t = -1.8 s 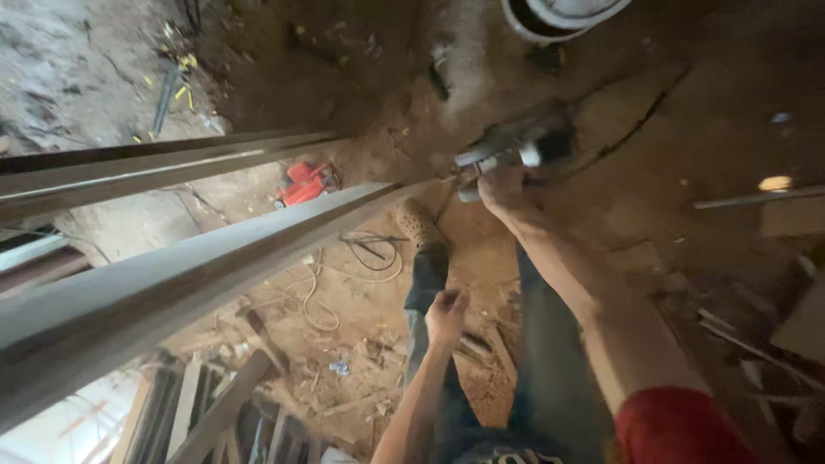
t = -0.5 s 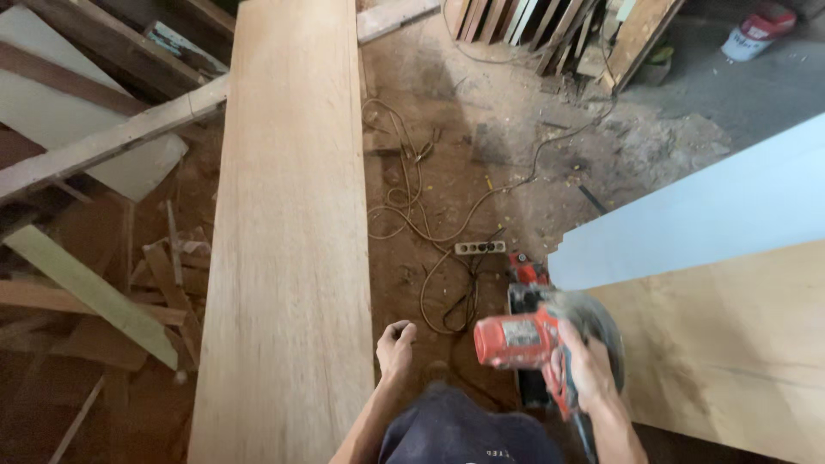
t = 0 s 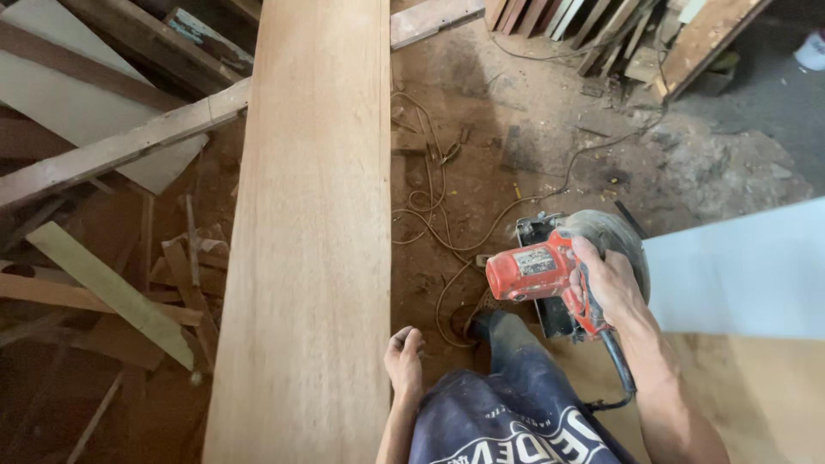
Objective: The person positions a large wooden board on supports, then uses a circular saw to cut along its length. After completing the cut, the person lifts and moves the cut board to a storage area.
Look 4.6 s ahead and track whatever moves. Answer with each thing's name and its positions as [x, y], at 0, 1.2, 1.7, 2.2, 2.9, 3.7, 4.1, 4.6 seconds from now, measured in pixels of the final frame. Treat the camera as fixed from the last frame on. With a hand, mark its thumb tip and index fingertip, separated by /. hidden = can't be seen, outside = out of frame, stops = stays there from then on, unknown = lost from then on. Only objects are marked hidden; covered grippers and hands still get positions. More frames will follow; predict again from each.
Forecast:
red and grey circular saw: [570, 273] outside outside outside outside outside outside outside
left hand: [415, 331]/[413, 329] [467, 47]/[474, 62] [429, 32]/[442, 40] outside/[470, 8] outside/[431, 9] outside/[410, 16] [414, 11]/[402, 38] [413, 10]/[401, 39]
right hand: [579, 240]/[574, 273] outside outside outside outside outside outside outside

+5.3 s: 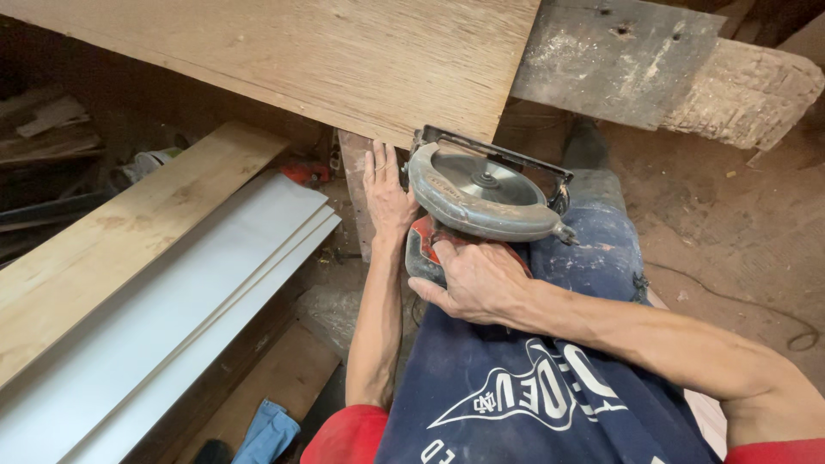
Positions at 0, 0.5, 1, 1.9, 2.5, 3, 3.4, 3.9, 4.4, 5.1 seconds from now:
red and grey circular saw: [477, 204] [468, 200] [467, 198] [451, 190] [431, 185] [409, 177] [394, 171] [372, 163] [353, 159] [321, 148]
left hand: [415, 175]/[387, 144] [412, 168]/[372, 139] [406, 177]/[375, 137] [402, 166]/[375, 138] [386, 160]/[357, 133] [366, 156]/[347, 130] [359, 154]/[341, 129] [343, 148]/[325, 123] [329, 144]/[312, 118] [312, 139]/[295, 114]
right hand: [417, 286]/[450, 252] [408, 282]/[442, 249] [410, 283]/[441, 250] [389, 274]/[418, 237] [367, 261]/[400, 231] [342, 254]/[379, 226] [327, 248]/[366, 222] [303, 237]/[345, 213] [282, 230]/[326, 206] [247, 216]/[294, 194]

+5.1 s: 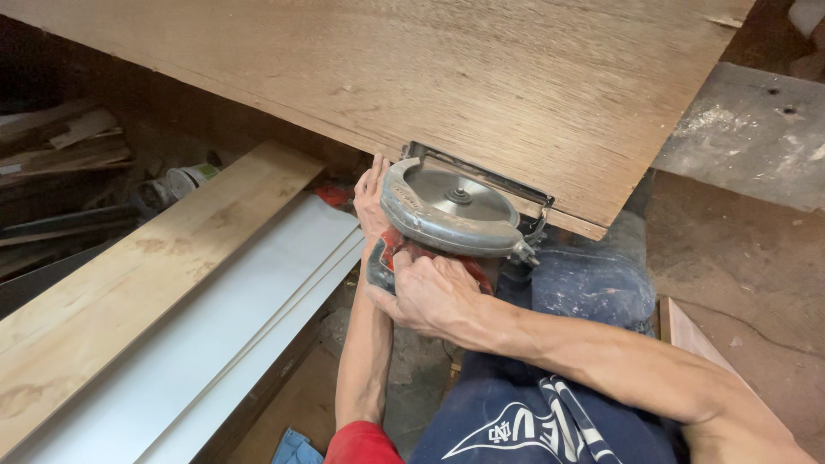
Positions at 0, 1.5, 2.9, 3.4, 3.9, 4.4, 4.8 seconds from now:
red and grey circular saw: [447, 217] [387, 190] [350, 224] [359, 232] [354, 235] [317, 250] [325, 241]
left hand: [399, 188]/[386, 162] [368, 171]/[341, 138] [345, 185]/[327, 178] [435, 306]/[434, 305] [439, 325]/[438, 317] [379, 304]/[379, 298] [328, 259]/[330, 249]
right hand: [372, 291]/[410, 261] [309, 255]/[352, 238] [308, 245]/[338, 222] [315, 246]/[345, 238] [310, 245]/[339, 239] [297, 262]/[311, 245] [307, 257]/[310, 232]

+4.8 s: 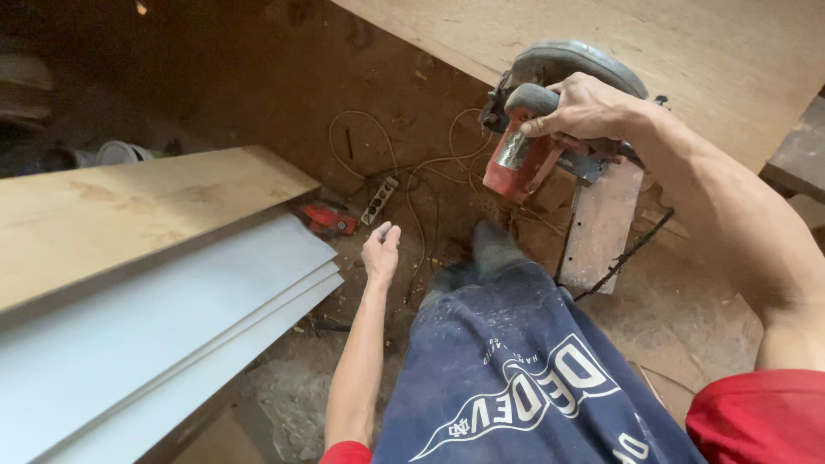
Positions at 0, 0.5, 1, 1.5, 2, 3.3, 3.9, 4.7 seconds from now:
red and grey circular saw: [557, 119] [570, 105] [554, 138] [551, 143] [548, 136] [505, 113] [488, 106] [462, 93]
left hand: [395, 228]/[388, 225] [461, 133]/[442, 124] [492, 127]/[472, 107] [489, 131]/[473, 112] [484, 127]/[472, 108] [451, 106]/[443, 90] [437, 98]/[428, 85] [413, 85]/[404, 75]
right hand: [524, 135]/[516, 121] [526, 137]/[527, 126] [531, 141]/[539, 131] [537, 150]/[537, 134] [533, 145]/[536, 129] [477, 109]/[491, 101] [456, 98]/[470, 94] [421, 83]/[436, 76]

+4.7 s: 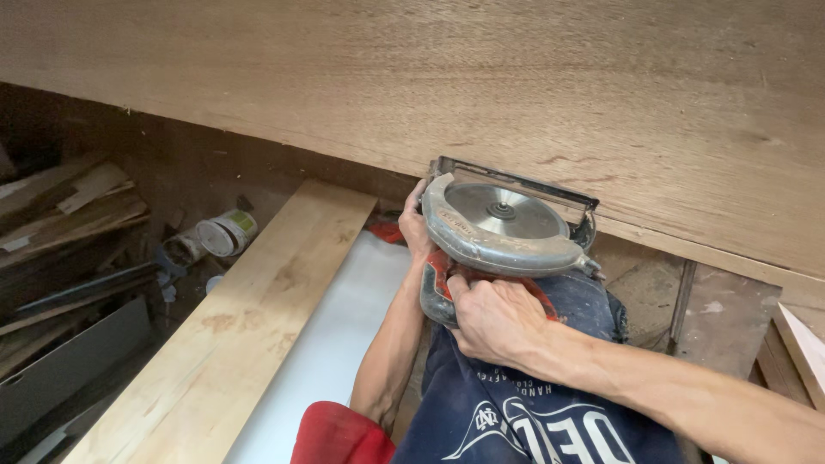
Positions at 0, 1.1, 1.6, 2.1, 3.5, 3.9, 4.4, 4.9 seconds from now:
red and grey circular saw: [499, 235] [451, 215] [425, 210] [402, 202] [355, 187] [338, 182] [318, 175] [303, 170]
left hand: [438, 196]/[424, 179] [396, 182]/[391, 166] [380, 177]/[368, 160] [361, 171]/[349, 155] [320, 158]/[308, 143] [303, 155]/[294, 140] [289, 150]/[276, 136] [275, 147]/[264, 134]
right hand: [453, 323]/[466, 290] [399, 299]/[415, 265] [367, 289]/[385, 258] [339, 277]/[357, 246] [289, 261]/[306, 230] [270, 253]/[290, 229] [249, 247]/[267, 221] [232, 242]/[251, 209]

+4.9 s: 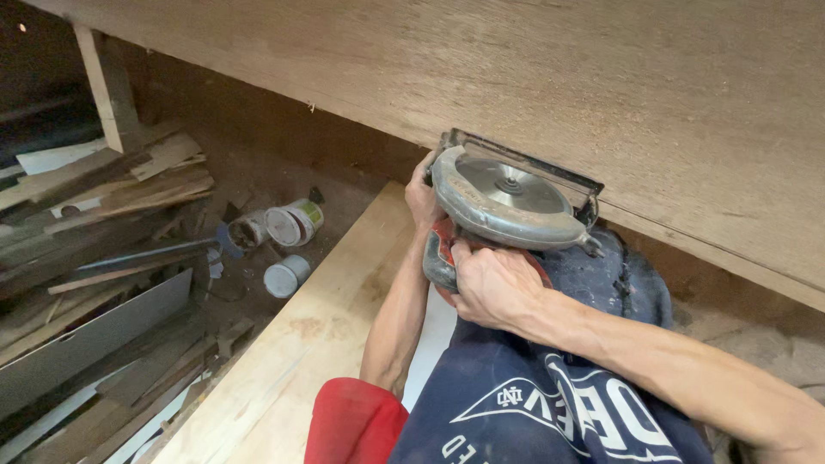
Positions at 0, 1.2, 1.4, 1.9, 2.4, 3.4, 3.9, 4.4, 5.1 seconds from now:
red and grey circular saw: [504, 206] [452, 187] [442, 182] [422, 173] [408, 165] [377, 152] [378, 154] [367, 149] [340, 140]
left hand: [448, 168]/[435, 151] [406, 150]/[393, 134] [398, 147]/[386, 129] [381, 139]/[368, 125] [370, 137]/[356, 119] [345, 124]/[334, 111] [344, 124]/[331, 112] [333, 122]/[322, 109] [312, 112]/[301, 100]
right hand: [446, 287]/[465, 250] [390, 256]/[407, 222] [380, 251]/[397, 216] [352, 239]/[371, 203] [342, 234]/[360, 197] [304, 216]/[324, 185] [302, 219]/[325, 189] [287, 216]/[311, 181] [264, 201]/[282, 167]

